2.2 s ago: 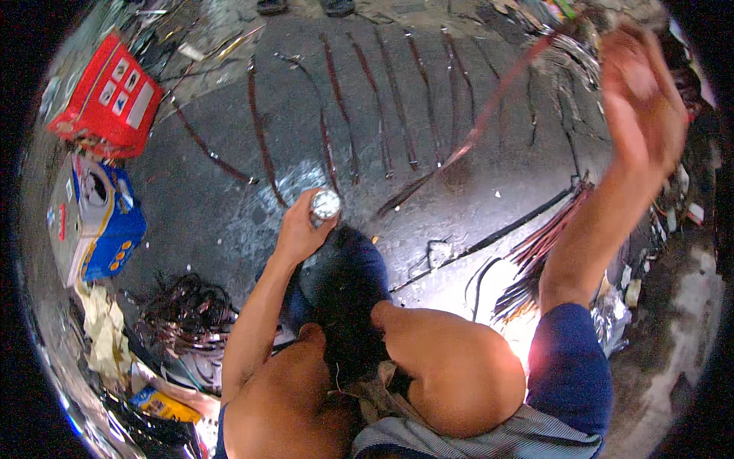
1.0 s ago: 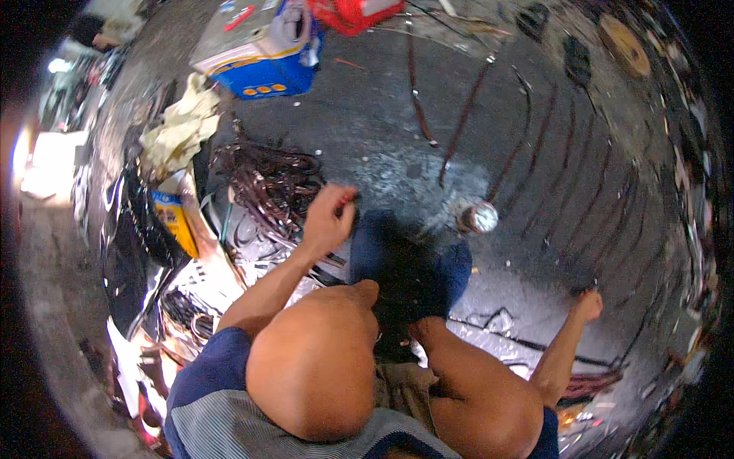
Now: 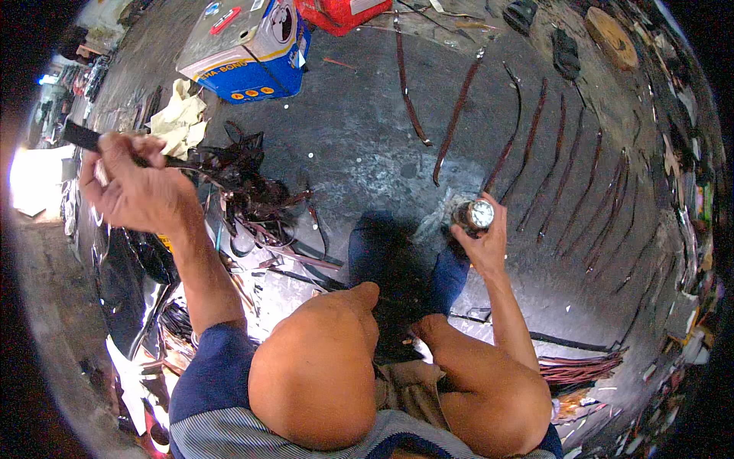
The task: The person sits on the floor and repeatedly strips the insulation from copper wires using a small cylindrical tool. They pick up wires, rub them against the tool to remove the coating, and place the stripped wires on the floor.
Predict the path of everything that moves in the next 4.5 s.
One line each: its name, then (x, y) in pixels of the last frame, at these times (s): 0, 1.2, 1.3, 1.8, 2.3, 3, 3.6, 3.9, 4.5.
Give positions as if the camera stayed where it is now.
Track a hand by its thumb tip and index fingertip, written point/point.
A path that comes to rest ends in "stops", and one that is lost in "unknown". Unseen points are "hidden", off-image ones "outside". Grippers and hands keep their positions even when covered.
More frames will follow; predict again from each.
small cylindrical bottle with silvery end: (474, 216) (533, 235) (532, 233) (514, 220) (482, 207) (484, 216) (494, 222) stops
dark reddish-brown flat strip: (183, 164) (323, 131) (339, 138) (356, 203) (365, 205) (504, 220) (654, 223) (709, 276) (638, 264)
left hand: (113, 135)/(106, 142) (331, 134)/(334, 127) (344, 132)/(346, 127) (452, 206)/(450, 208) (468, 221)/(482, 193) (468, 225)/(478, 201) (455, 238)/(468, 198) (394, 241)/(404, 225) (388, 234)/(388, 229)
right hand: (461, 227)/(485, 196) (521, 232)/(540, 232) (520, 231)/(539, 231) (490, 220)/(518, 211) (467, 219)/(487, 201) (556, 235)/(568, 226) (719, 223)/(718, 226) (705, 263)/(704, 263) (557, 259)/(558, 258)

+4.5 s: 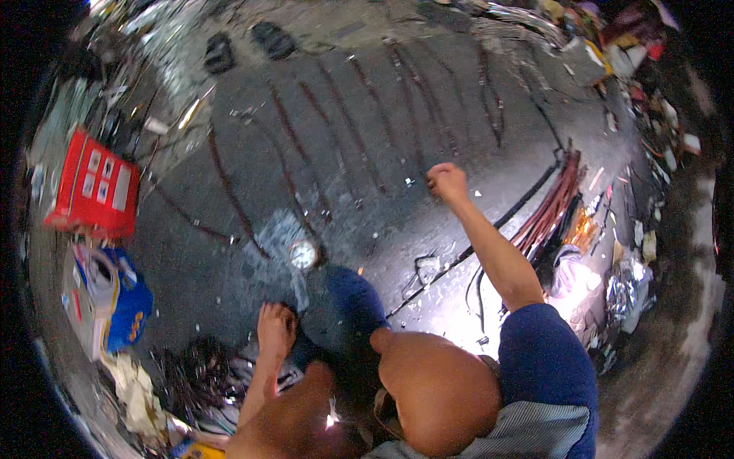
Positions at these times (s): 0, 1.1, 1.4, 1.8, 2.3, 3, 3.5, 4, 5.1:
small cylindrical bottle with silvery end: (305, 255) (319, 223) (296, 255) (355, 221) (314, 246) (319, 250) (314, 251) (314, 252) (325, 244)
dark reddish-brown flat strip: hidden (278, 279) (288, 304) (296, 273) (255, 312) (271, 297) (278, 265) (331, 105) (370, 121)
left hand: (296, 316)/(292, 313) (287, 278)/(289, 270) (299, 280)/(306, 265) (306, 264)/(308, 264) (311, 257)/(305, 237) (326, 257)/(314, 237) (328, 253)/(315, 236) (328, 263)/(307, 230) (262, 326)/(252, 317)
right hand: (438, 177)/(439, 175) (324, 228)/(343, 196) (303, 267)/(318, 222) (353, 228)/(374, 198) (320, 259)/(320, 225) (339, 235)/(339, 225) (492, 157)/(478, 109) outside (423, 163)/(425, 164)

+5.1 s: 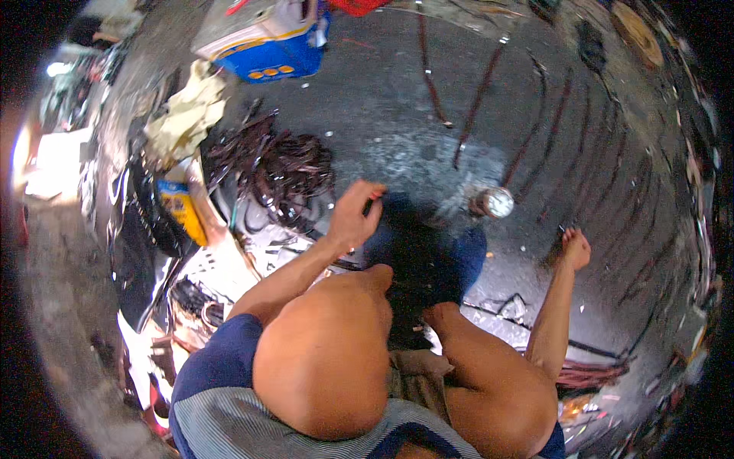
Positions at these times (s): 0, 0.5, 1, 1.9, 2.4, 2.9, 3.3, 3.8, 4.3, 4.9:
small cylindrical bottle with silvery end: (491, 203) (491, 203) (491, 203) (491, 203) (484, 207) (527, 198) (516, 199) (496, 197) (485, 197) (480, 191)
dark reddish-brown flat strip: hidden (339, 211) (362, 233) (422, 235) (416, 185) (443, 194) (449, 203) (410, 221) (443, 226) (439, 232)
left hand: (373, 201)/(376, 185) (332, 194)/(327, 188) (345, 217)/(343, 212) (413, 238)/(411, 236) (411, 184)/(414, 180) (453, 186)/(459, 180) (453, 202)/(465, 197) (462, 192)/(463, 189) (484, 210)/(496, 183) (486, 210)/(493, 179)
right hand: (578, 228)/(576, 229) (507, 245)/(509, 243) (394, 237)/(390, 237) (424, 242)/(431, 229) (467, 223)/(496, 210) (516, 197)/(530, 196) (502, 203)/(534, 200) (481, 205)/(515, 189) (487, 209)/(498, 197) (536, 200)/(545, 195)

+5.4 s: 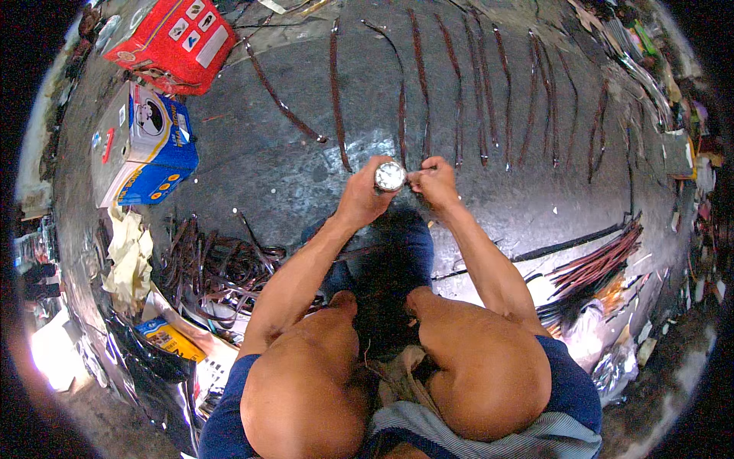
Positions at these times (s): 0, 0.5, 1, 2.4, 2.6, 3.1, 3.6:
small cylindrical bottle with silvery end: (389, 178) (384, 177) (391, 173) (389, 177) (412, 153) (423, 155) (401, 171)
dark reddish-brown flat strip: (409, 174) (473, 169) (517, 153) (357, 75) stops
dark reddish-brown flat strip: hidden hidden hidden (327, 174) (355, 169) (362, 199) (370, 187)
left hand: (397, 191)/(388, 161) (397, 187)/(390, 162) (397, 190)/(386, 156) (331, 184)/(329, 177) (352, 174)/(353, 165) (365, 199)/(376, 187) (374, 183)/(373, 180)
right hand: (409, 175)/(419, 167) (597, 168)/(595, 136) unknown

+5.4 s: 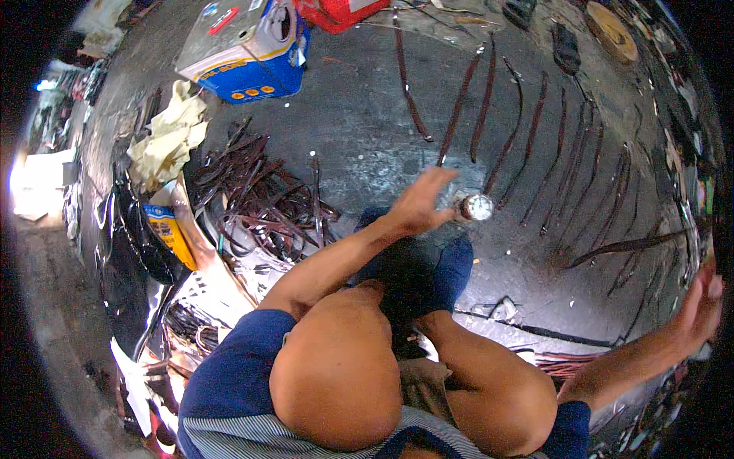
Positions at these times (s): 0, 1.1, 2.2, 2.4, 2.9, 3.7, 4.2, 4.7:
small cylindrical bottle with silvery end: (474, 208) (474, 208) (501, 201) (523, 219) (480, 204) (470, 202) (466, 198) (464, 203)
dark reddish-brown flat strip: (625, 246) (603, 194) (601, 181) stops
dark reddish-brown flat strip: hidden (325, 131) (421, 216) (436, 206) (441, 197) (483, 212) (604, 252) (698, 241)
left hand: (440, 203)/(442, 173) (363, 135)/(357, 130) (435, 220)/(457, 204) (446, 209)/(449, 208) (449, 202)/(453, 191) (475, 215)/(481, 193) (467, 212)/(475, 187) (455, 226)/(465, 179)

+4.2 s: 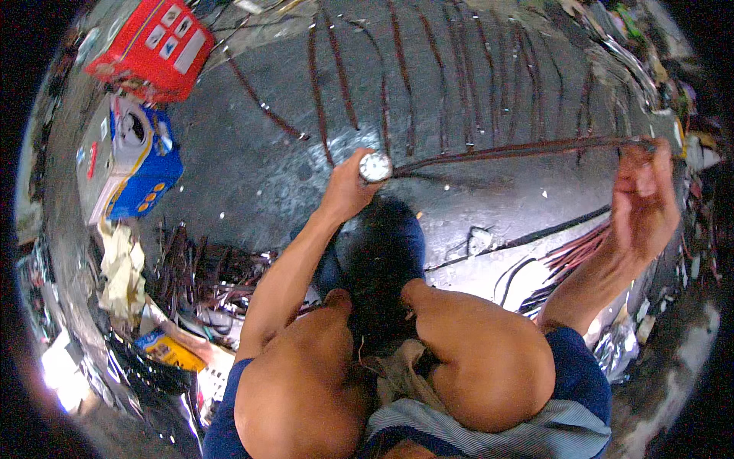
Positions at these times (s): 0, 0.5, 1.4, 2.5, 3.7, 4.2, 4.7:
small cylindrical bottle with silvery end: (374, 169) (373, 175) (378, 171) (387, 166) (382, 167) (388, 170) (440, 154)
dark reddish-brown flat strip: (516, 150) (657, 73) (557, 107) stops
dark reddish-brown flat strip: hidden hidden hidden (217, 243) (233, 223) (300, 215) (339, 214)
left hand: (383, 181)/(375, 154) (378, 201)/(361, 154) (221, 251)/(216, 246) (220, 249)/(214, 242) (238, 220)/(236, 215) (353, 196)/(363, 181) (369, 178)/(368, 179)
right hand: (656, 155)/(652, 137) (661, 40)/(663, 44) (543, 159)/(538, 162) (384, 183)/(386, 150) (379, 173)/(389, 153) (377, 182)/(407, 142) (430, 160)/(457, 138)

